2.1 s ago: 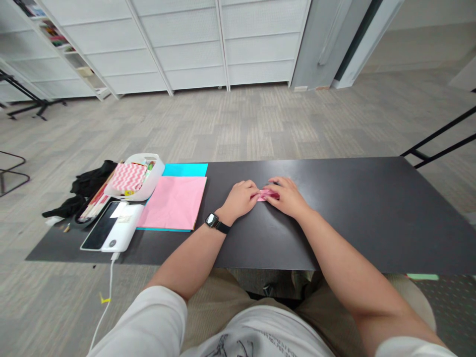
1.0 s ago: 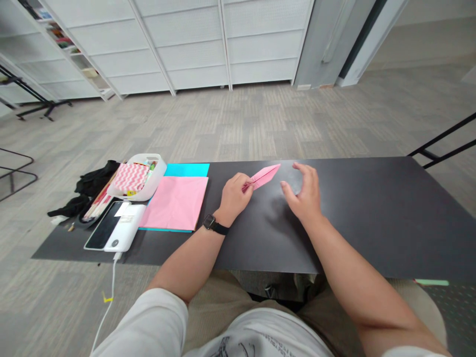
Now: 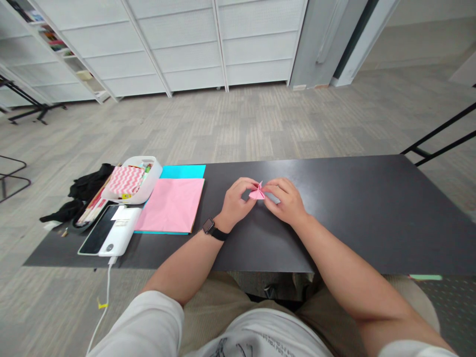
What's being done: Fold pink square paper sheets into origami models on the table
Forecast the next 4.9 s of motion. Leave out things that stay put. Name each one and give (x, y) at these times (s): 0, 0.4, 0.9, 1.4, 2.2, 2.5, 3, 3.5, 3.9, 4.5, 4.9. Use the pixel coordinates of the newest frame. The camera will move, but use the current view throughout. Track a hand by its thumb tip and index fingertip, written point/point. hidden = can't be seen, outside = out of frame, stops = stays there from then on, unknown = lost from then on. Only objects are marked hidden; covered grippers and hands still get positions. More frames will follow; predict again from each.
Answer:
left hand: (259, 192)/(257, 192) (261, 194)/(263, 192) (262, 194)/(261, 194) (262, 195)/(257, 195) (254, 193)/(259, 192) (252, 195)/(260, 193) (257, 201)/(260, 199) (256, 202)/(260, 198) (256, 203)/(260, 197) (255, 209)/(266, 202) (256, 208)/(265, 205)

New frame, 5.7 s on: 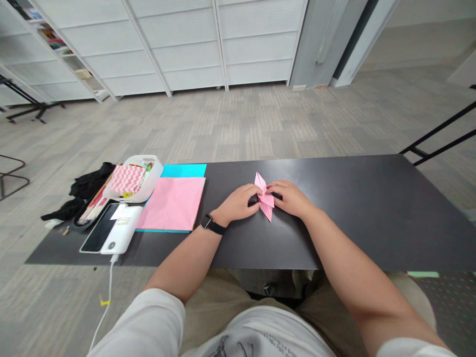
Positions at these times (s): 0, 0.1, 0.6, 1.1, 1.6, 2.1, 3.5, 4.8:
left hand: (259, 203)/(264, 198) (258, 203)/(262, 196) (258, 202)/(257, 203) (260, 202)/(255, 203) (259, 201)/(255, 192) (259, 201)/(259, 194) (259, 205)/(260, 202) (261, 195)/(258, 194)

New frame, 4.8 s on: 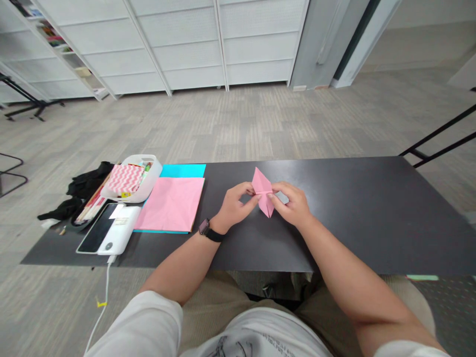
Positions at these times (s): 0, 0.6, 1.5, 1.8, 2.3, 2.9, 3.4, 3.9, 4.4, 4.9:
pink origami crane: (263, 192) (266, 203) (264, 195) (265, 195) (266, 194) (260, 180) (267, 183) (261, 184) (264, 187) (263, 197)
left hand: (260, 196)/(257, 195) (258, 192)/(260, 194) (265, 199)/(263, 195) (263, 197)/(261, 198) (263, 196)/(262, 194) (255, 191)/(257, 190) (258, 193)/(255, 184) (252, 190)/(253, 190) (253, 193)/(255, 191) (257, 198)/(257, 195)

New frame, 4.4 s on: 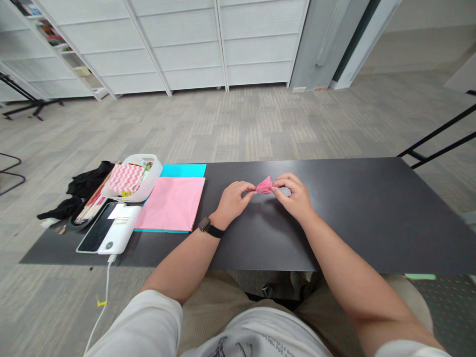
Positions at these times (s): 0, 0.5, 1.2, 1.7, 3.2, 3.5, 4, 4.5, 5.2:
pink origami crane: (264, 186) (263, 197) (263, 201) (264, 195) (262, 202) (260, 205) (259, 204) (261, 206) (255, 204)
left hand: (254, 193)/(256, 191) (257, 198)/(258, 195) (259, 202)/(256, 200) (258, 199)/(260, 198) (259, 199)/(258, 195) (259, 199)/(259, 196) (257, 198)/(257, 196) (260, 199)/(259, 197) (261, 196)/(256, 200)
right hand: (273, 187)/(272, 188) (271, 188)/(270, 190) (268, 192)/(266, 193) (263, 199)/(261, 195) (277, 186)/(272, 181) (277, 188)/(274, 185) (275, 191)/(276, 191) (274, 192)/(271, 194) (269, 197)/(268, 196)

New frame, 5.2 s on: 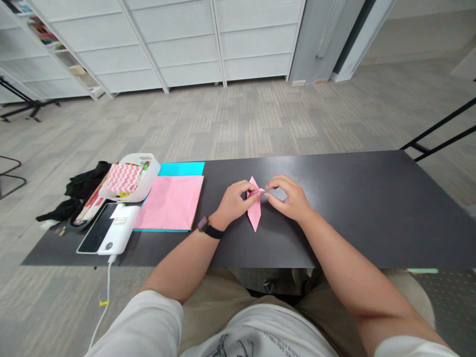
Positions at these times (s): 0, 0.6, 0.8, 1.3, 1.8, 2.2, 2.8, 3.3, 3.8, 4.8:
pink origami crane: (254, 201) (254, 201) (254, 201) (253, 198) (253, 197) (258, 200) (258, 201) (268, 188) (318, 161) (371, 160)
left hand: (260, 193)/(255, 198) (262, 197)/(258, 200) (262, 196)/(258, 200) (261, 193)/(257, 196) (261, 192)/(257, 196) (259, 191)/(255, 193) (255, 189)/(252, 191) (228, 167)/(236, 168) (236, 172)/(242, 176) (245, 179)/(246, 183)
right hand: (268, 194)/(267, 193) (265, 194)/(264, 195) (265, 195)/(262, 195) (264, 194)/(262, 191) (265, 194)/(263, 191) (263, 194)/(262, 195) (262, 197)/(262, 199) (273, 185)/(274, 187) (324, 163)/(323, 167) (372, 167)/(373, 167)

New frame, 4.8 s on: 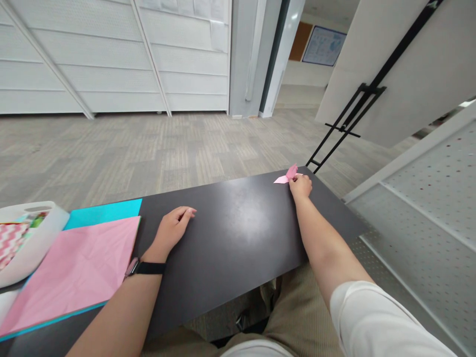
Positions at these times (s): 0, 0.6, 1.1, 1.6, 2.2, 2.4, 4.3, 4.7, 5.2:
left hand: (191, 210)/(194, 213) (192, 211)/(195, 213) (192, 211)/(196, 216) (193, 214)/(197, 216) (192, 214)/(197, 216) (193, 214)/(197, 215) (189, 216)/(196, 214) (133, 248)/(129, 236) (111, 287)/(95, 274)
right hand: (292, 180)/(293, 180) (290, 177)/(291, 177) (290, 177)/(292, 176) (298, 181)/(298, 175) (284, 182)/(285, 179) (285, 181)/(286, 179) (257, 183)/(254, 179) (219, 212)/(215, 210) (221, 212)/(216, 211)

